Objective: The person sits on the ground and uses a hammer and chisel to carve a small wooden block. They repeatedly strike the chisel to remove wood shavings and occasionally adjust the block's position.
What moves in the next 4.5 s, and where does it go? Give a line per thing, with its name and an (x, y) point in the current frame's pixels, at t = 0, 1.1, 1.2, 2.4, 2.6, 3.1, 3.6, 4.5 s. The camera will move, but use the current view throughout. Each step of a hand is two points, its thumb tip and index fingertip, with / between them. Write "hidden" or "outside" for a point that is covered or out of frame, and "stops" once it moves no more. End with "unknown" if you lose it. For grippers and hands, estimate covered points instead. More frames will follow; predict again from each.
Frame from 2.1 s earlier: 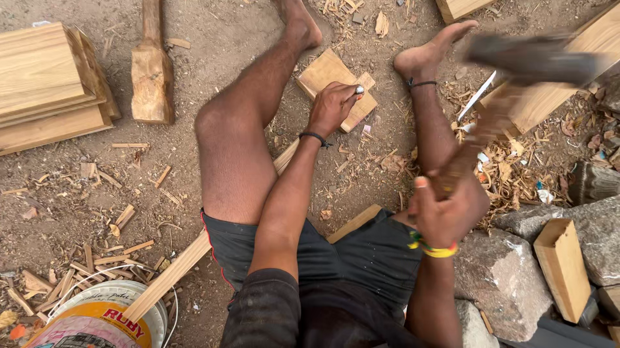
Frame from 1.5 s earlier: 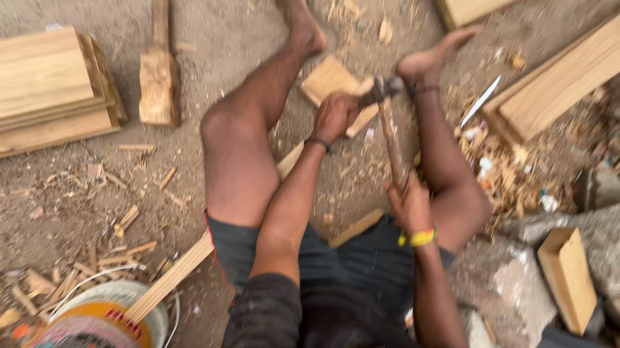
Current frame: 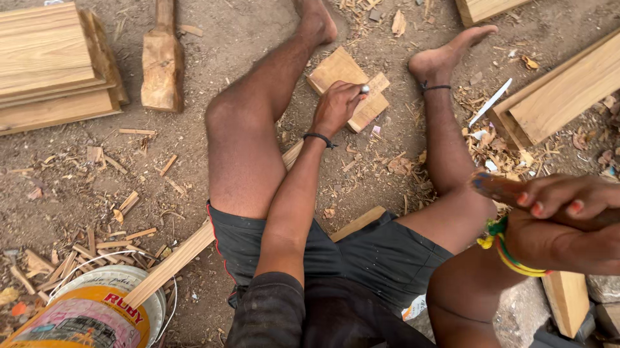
ball-peen hammer with wooden handle: (596, 213) (587, 206) (574, 202) (478, 137) (393, 138) (436, 145) (610, 233) (393, 130)
right hand: outside/(572, 212) (583, 226)/(558, 194) (543, 199)/(526, 177) (429, 162)/(423, 171) (382, 173)/(397, 172) (410, 169)/(416, 177) (576, 223)/(580, 205) (389, 162)/(404, 162)

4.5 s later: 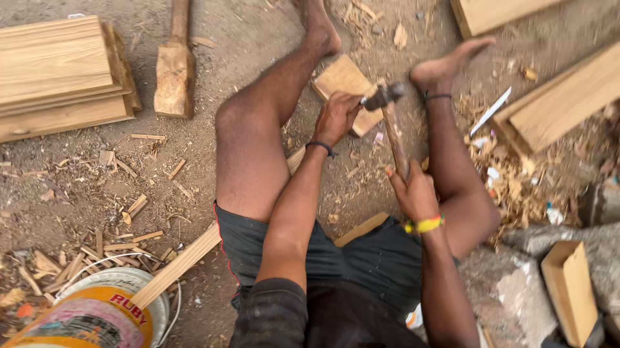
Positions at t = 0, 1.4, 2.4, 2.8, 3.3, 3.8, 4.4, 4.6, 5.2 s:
ball-peen hammer with wooden handle: (394, 137) (470, 146) (397, 160) (373, 178) (373, 178) (373, 178) (377, 177) (383, 180) (393, 175)
small steel chisel punch: (361, 102) (359, 100) (351, 99) (348, 93) (350, 97) (353, 95) (358, 96) (367, 101) (349, 104)
left hand: (358, 106)/(364, 96) (359, 105)/(361, 99) (351, 105)/(354, 98) (347, 100)/(346, 90) (350, 101)/(345, 95) (355, 99)/(351, 92) (362, 102)/(361, 94) (367, 107)/(369, 99) (353, 108)/(353, 102)
right hand: (390, 168)/(405, 167) (427, 181)/(429, 183) (383, 175)/(384, 179) (384, 172)/(410, 163) (346, 133)/(369, 101) (349, 136)/(379, 114) (369, 172)/(389, 172) (375, 175)/(390, 178) (381, 179)/(385, 175)

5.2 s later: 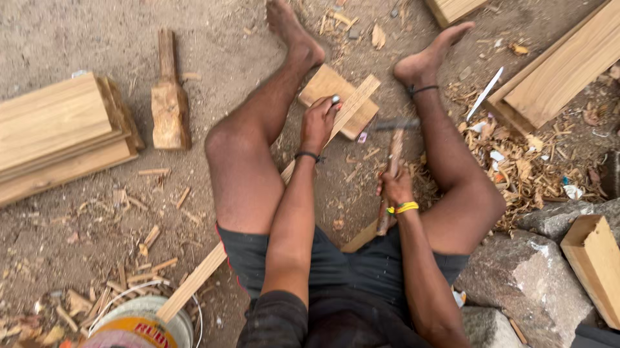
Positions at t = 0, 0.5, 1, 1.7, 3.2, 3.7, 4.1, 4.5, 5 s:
ball-peen hammer with wooden handle: (392, 166) (437, 142) (504, 128) (478, 116) (512, 133) (417, 145) (530, 152) (412, 146) (413, 153)
small steel chisel punch: (334, 101) (349, 97) (352, 99) (357, 100) (361, 100) (354, 102) (362, 103) (362, 108) (347, 95)
left hand: (338, 104)/(338, 98) (350, 102)/(349, 96) (354, 103)/(355, 95) (355, 105)/(357, 96) (359, 107)/(360, 98) (356, 107)/(356, 101) (361, 108)/(362, 100) (360, 112)/(361, 104) (348, 101)/(348, 94)
right hand: (381, 171)/(385, 166) (406, 157)/(415, 151) (453, 139)/(471, 128) (436, 130)/(451, 122) (482, 148)/(476, 138) (401, 166)/(411, 165) (478, 152)/(492, 142) (402, 166)/(414, 167) (400, 167)/(410, 170)

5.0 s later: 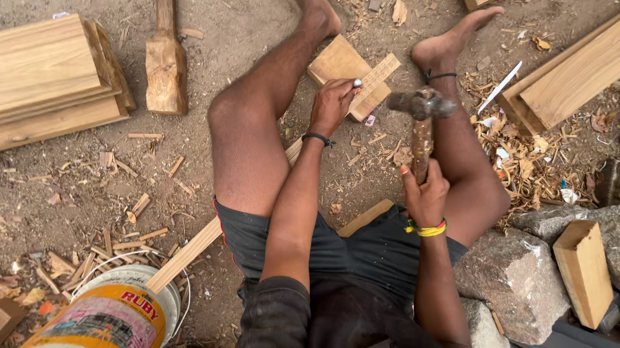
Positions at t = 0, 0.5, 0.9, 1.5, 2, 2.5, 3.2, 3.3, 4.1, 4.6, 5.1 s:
ball-peen hammer with wooden handle: (420, 153) (546, 166) (410, 117) (568, 178) (394, 125) (543, 161) (411, 154) (420, 146) (560, 169) (416, 140) (563, 174)
right hand: (404, 166)/(414, 170) (505, 155)/(516, 148) (412, 137)/(419, 131) (539, 167)/(546, 153) (391, 144)/(401, 142) (510, 151)/(511, 147) (397, 169)/(405, 167) (400, 167)/(406, 168) (535, 163)/(529, 141) (400, 159)/(407, 163) (526, 166)/(524, 154)

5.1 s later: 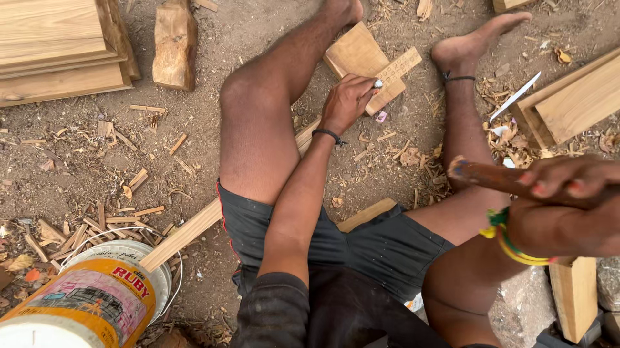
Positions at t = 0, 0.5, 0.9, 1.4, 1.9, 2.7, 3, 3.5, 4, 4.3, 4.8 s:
ball-peen hammer with wooden handle: (591, 191) (413, 133) (591, 196) (404, 144) (503, 146) (405, 138) (486, 144) (477, 137) (484, 153) (604, 218) (399, 155)
small steel chisel punch: (376, 85) (364, 84) (368, 94) (368, 102) (360, 82) (364, 87) (361, 83) (368, 87) (370, 88) (373, 89) (365, 89)
left hand: (373, 92)/(377, 81) (364, 92)/(367, 86) (368, 99)/(370, 93) (370, 101)/(375, 93) (360, 87)/(361, 77) (360, 92)/(361, 82) (362, 89)/(364, 81) (365, 94)/(366, 86) (370, 94)/(371, 87) (371, 94)/(373, 86) (366, 94)/(366, 86)
right hand: (552, 180)/(550, 168) (404, 155)/(416, 156) (544, 192)/(554, 169) (396, 162)/(405, 158) (463, 161)/(463, 162) (393, 157)/(403, 159) (450, 162)/(452, 161) (448, 162)/(441, 153) (446, 168)/(450, 162) (548, 205)/(548, 185) (389, 169)/(395, 174)

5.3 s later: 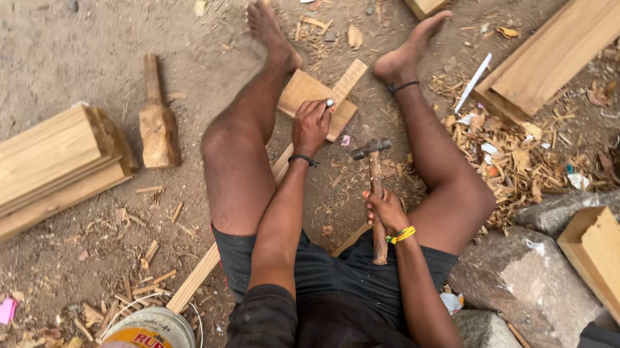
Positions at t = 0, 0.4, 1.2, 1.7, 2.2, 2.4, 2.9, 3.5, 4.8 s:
ball-peen hammer with wooden handle: (376, 189) (387, 177) (415, 158) (528, 167) (370, 134) (375, 137) (429, 121) (495, 141) (371, 128)
small steel chisel punch: (328, 103) (318, 105) (316, 98) (330, 95) (329, 99) (333, 92) (334, 96) stops
long thin wooden strip: (281, 166) (275, 175) (263, 173) stops
left hand: (327, 109)/(326, 101) (322, 108)/(321, 102) (318, 102)/(318, 94) (330, 101)/(330, 90) (327, 104)/(328, 92) (331, 100)/(332, 91) (334, 100)/(335, 94) (335, 99)/(335, 90) (339, 106)/(336, 101)
right hand: (365, 193)/(369, 193) (375, 184)/(377, 180) (391, 196)/(397, 192) (462, 159)/(482, 147) (378, 169)/(394, 162) (366, 175)/(380, 173) (395, 169)/(404, 166) (423, 157)/(434, 157) (373, 171)/(388, 167)

